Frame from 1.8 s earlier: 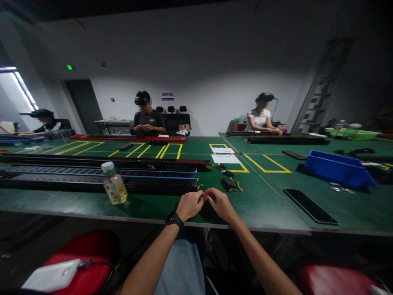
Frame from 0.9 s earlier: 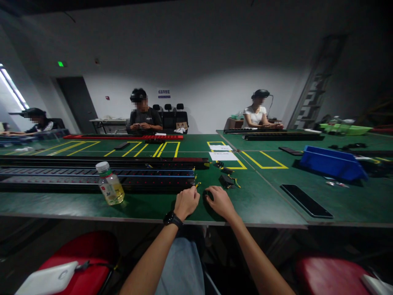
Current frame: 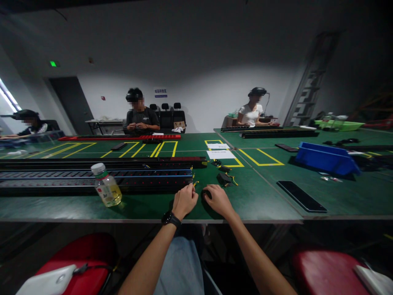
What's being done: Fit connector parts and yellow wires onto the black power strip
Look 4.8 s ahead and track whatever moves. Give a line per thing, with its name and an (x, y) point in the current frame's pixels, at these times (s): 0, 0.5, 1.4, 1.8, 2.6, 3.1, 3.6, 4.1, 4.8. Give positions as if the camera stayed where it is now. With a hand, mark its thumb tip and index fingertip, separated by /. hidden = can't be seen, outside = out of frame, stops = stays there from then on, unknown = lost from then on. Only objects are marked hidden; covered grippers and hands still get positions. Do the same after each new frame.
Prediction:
left hand: (193, 193)/(195, 192) (192, 193)/(193, 190) (191, 188)/(192, 187) (187, 186)/(188, 184) (187, 187)/(191, 187) (188, 188)/(190, 187) (187, 188)/(191, 188) (188, 189)/(191, 189) (188, 186)/(190, 186)
right hand: (205, 194)/(202, 191) (206, 194)/(202, 191) (206, 194)/(202, 191) (203, 184)/(198, 179) (190, 175)/(190, 178) (193, 168)/(190, 167) (188, 170)/(186, 170) (190, 166)/(190, 168) (202, 171)/(200, 175)

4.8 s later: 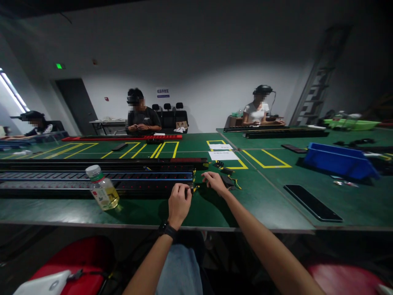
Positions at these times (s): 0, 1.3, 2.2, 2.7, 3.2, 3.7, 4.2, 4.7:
left hand: (187, 190)/(190, 189) (192, 182)/(193, 182) (191, 181)/(192, 181) (192, 181)/(193, 181) (192, 181)/(193, 181) (195, 184)/(195, 183) (196, 186)/(195, 185) (196, 188)/(196, 186)
right hand: (203, 173)/(201, 177) (199, 187)/(200, 186) (201, 179)/(201, 178) unknown

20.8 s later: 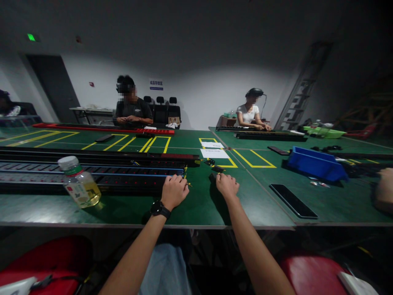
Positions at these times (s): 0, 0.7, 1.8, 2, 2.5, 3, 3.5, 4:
black connector block with yellow wires: (217, 179) (216, 176) (213, 173) (211, 175) (212, 174) (211, 171) (218, 171) (233, 168)
right hand: (218, 176)/(218, 177) (213, 176)/(216, 177) (206, 168)/(208, 168) (205, 169)/(209, 169) (206, 169)/(210, 169) (203, 174)/(209, 165) (215, 170)/(218, 165) (228, 168)/(230, 166)

